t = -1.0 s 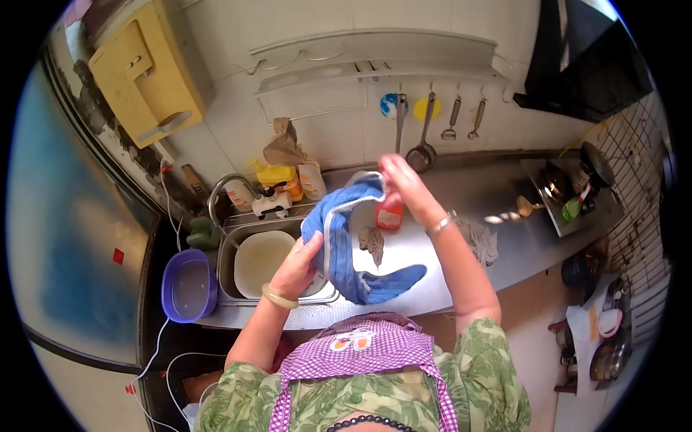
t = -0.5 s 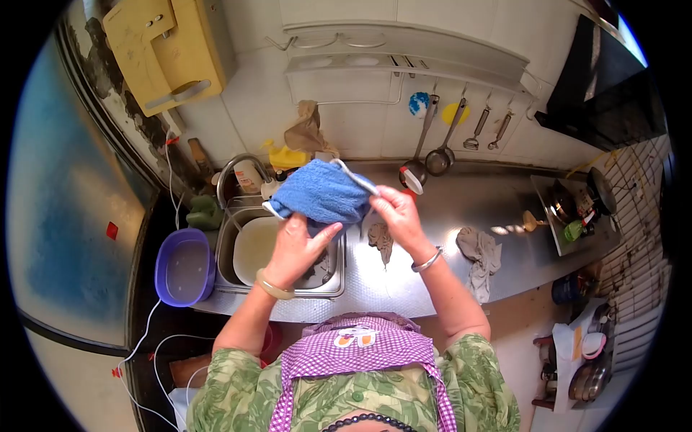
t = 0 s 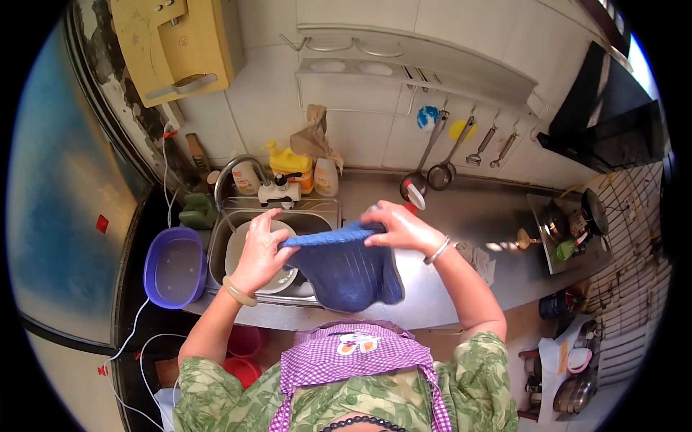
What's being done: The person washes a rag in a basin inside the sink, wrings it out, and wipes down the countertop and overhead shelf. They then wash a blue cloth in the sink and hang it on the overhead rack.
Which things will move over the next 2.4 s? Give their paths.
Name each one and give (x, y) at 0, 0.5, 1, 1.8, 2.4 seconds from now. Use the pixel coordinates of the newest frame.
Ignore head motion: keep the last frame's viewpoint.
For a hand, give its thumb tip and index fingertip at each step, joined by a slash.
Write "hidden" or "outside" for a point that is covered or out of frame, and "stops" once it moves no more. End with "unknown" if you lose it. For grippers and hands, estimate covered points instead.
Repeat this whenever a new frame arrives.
blue cloth: (344, 265) (389, 184) (377, 99) (333, 90) (331, 88)
left hand: (294, 248)/(290, 239) (409, 219)/(400, 194) (317, 232)/(318, 222) (292, 250)/(293, 248) (234, 281)/(234, 279)
right hand: (371, 236)/(368, 223) (404, 196)/(403, 184) (367, 101)/(368, 92) (314, 74)/(318, 76) (331, 63)/(342, 68)

